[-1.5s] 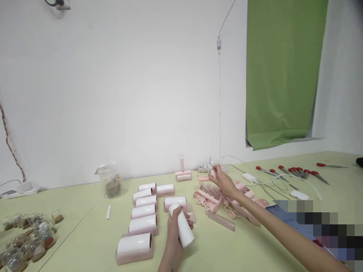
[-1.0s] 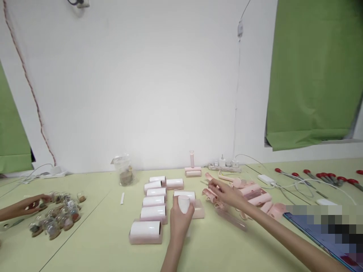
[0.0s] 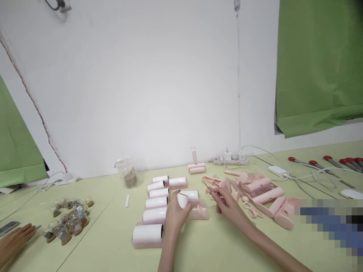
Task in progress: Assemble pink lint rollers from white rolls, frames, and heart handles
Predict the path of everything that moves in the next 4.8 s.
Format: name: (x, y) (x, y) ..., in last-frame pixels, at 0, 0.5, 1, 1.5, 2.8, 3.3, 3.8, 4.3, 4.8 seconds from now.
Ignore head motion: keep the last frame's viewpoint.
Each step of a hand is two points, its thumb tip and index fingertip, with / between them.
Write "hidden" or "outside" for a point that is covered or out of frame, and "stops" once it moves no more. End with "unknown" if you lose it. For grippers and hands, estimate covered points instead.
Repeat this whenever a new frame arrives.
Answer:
white lint roll: (182, 202) (186, 193) (188, 194) (169, 194) (192, 214) (183, 203) (182, 201) (179, 199) (179, 199)
white lint roll: (197, 171) (197, 171) (197, 171) (197, 171) (197, 171) (197, 171) (196, 170) (193, 207) (193, 240)
silver craft knife: (216, 192) (195, 181) (199, 177) (192, 194) hidden (208, 162) (196, 154) (218, 184) (217, 200)
pink roller frame: (196, 166) (196, 166) (196, 166) (196, 166) (196, 166) (196, 166) (195, 165) (193, 202) (196, 236)
translucent pink handle: (195, 158) (195, 158) (195, 158) (195, 158) (195, 158) (195, 158) (195, 158) (202, 195) (197, 205)
pink heart loop: (193, 149) (193, 149) (193, 149) (193, 149) (193, 149) (193, 149) (195, 150) (213, 180) (204, 190)
left hand: (188, 202)/(182, 191) (190, 193)/(185, 183) (193, 196)/(186, 185) (171, 192)/(156, 188) (205, 219)/(202, 200) (195, 208)/(195, 197) unknown
right hand: (212, 193)/(210, 195) (198, 176)/(197, 177) (200, 185)/(190, 177) (186, 191)/(186, 196) unknown

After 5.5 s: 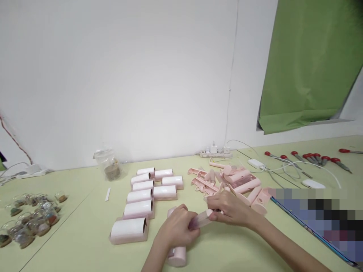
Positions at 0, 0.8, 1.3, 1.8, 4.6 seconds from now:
white lint roll: (176, 252) (182, 251) (176, 228) (174, 235) (169, 230)
silver craft knife: (216, 210) (193, 200) (192, 185) (190, 195) (211, 172)
pink roller frame: (179, 250) (183, 247) (184, 224) (177, 226) (168, 222)
translucent pink roller cover: (173, 256) (178, 260) (177, 237) (173, 242) (168, 238)
translucent pink handle: (200, 220) (195, 210) (187, 201) (185, 206) (194, 230)
pink heart loop: (212, 212) (200, 200) (199, 190) hidden hidden
left hand: (193, 229)/(194, 233) (195, 221)/(193, 223) (190, 202)/(190, 197) (187, 207)/(185, 212) (193, 243)/(192, 237)
right hand: (206, 215)/(217, 218) (190, 194)/(213, 196) (185, 193)/(200, 189) (186, 196)/(198, 205) (210, 175)/(208, 165)

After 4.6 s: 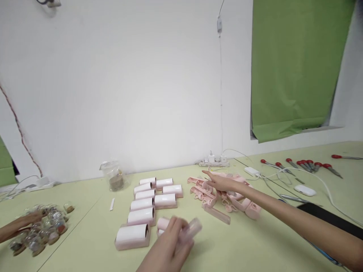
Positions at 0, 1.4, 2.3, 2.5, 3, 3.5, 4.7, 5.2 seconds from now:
white lint roll: (169, 233) (180, 228) (202, 192) (200, 198) (181, 217) (176, 211) (185, 224) (189, 230)
silver craft knife: (208, 180) (190, 210) (216, 185) (214, 194) (200, 212) (200, 208) (201, 204) (203, 200)
pink roller frame: (168, 225) (183, 220) (209, 196) (206, 201) (188, 213) (182, 205) (194, 228) (200, 231)
translucent pink roller cover: (167, 236) (171, 243) (174, 207) stops
left hand: (188, 241)/(187, 236) (174, 221)/(161, 215) (178, 205)/(163, 195) (183, 212)/(174, 202) (192, 218)/(188, 208) (184, 212)/(179, 204) (195, 219)/(189, 208) (201, 228)/(196, 212)
right hand: (206, 182)/(204, 173) (182, 216)/(182, 213) (210, 189)/(206, 186) (206, 194)/(204, 190) (192, 211)/(190, 205) (195, 209)/(193, 211) (191, 205)/(192, 210) (196, 216)/(201, 213)

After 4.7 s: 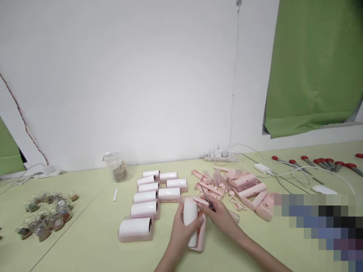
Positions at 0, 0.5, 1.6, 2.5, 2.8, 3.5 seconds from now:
white lint roll: (191, 221) (196, 228) (179, 220) (180, 209) (181, 211) (178, 211)
silver craft knife: (208, 201) (212, 197) (220, 173) (200, 211) (203, 213) (206, 198)
pink roller frame: (201, 227) (210, 230) (206, 181) (191, 181) stops
left hand: (203, 217)/(195, 204) (209, 227)/(203, 209) (184, 209)/(187, 215) (181, 214)/(179, 203) (182, 216)/(180, 204) (181, 214)/(177, 201)
right hand: (198, 202)/(198, 206) (203, 214)/(208, 210) (213, 172)/(215, 179) (194, 215)/(194, 221) (197, 214)/(195, 219) (203, 199)/(199, 199)

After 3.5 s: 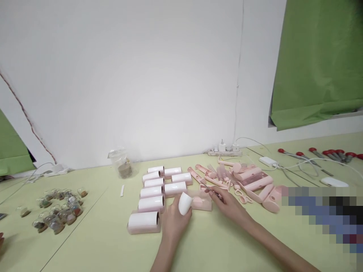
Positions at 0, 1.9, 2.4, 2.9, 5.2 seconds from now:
white lint roll: (184, 204) (200, 201) (202, 201) (200, 195) hidden
translucent pink roller cover: (200, 202) (200, 202) (200, 202) (203, 210) hidden
left hand: (187, 207)/(183, 195) (202, 204)/(204, 193) (199, 201)/(206, 198) (194, 193)/(195, 191) unknown

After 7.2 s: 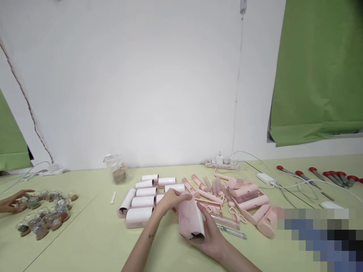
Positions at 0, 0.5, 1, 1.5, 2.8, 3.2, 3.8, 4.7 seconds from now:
white lint roll: (192, 219) (209, 215) (208, 239) (207, 248) (186, 229) (198, 237) (175, 213) (181, 216)
pink roller frame: (189, 187) (189, 187) (189, 187) (189, 187) (189, 187) (189, 187) (189, 187) (187, 208)
translucent pink roller cover: (186, 218) (175, 201) (180, 215) (180, 211) (180, 211) (180, 211) (180, 211) hidden
left hand: (192, 196)/(183, 204) (168, 193)/(167, 186) (180, 221)/(179, 204) (187, 222)/(192, 217) (177, 228)/(178, 213) (193, 239)/(188, 220) (171, 196)/(174, 199) (171, 199)/(170, 196)
right hand: (198, 202)/(186, 210) (206, 197)/(200, 199) (197, 209)/(187, 223) (195, 213)/(185, 234) (201, 210)/(192, 198) (191, 242)/(199, 199) (196, 182)/(195, 184) (185, 233)/(176, 230)

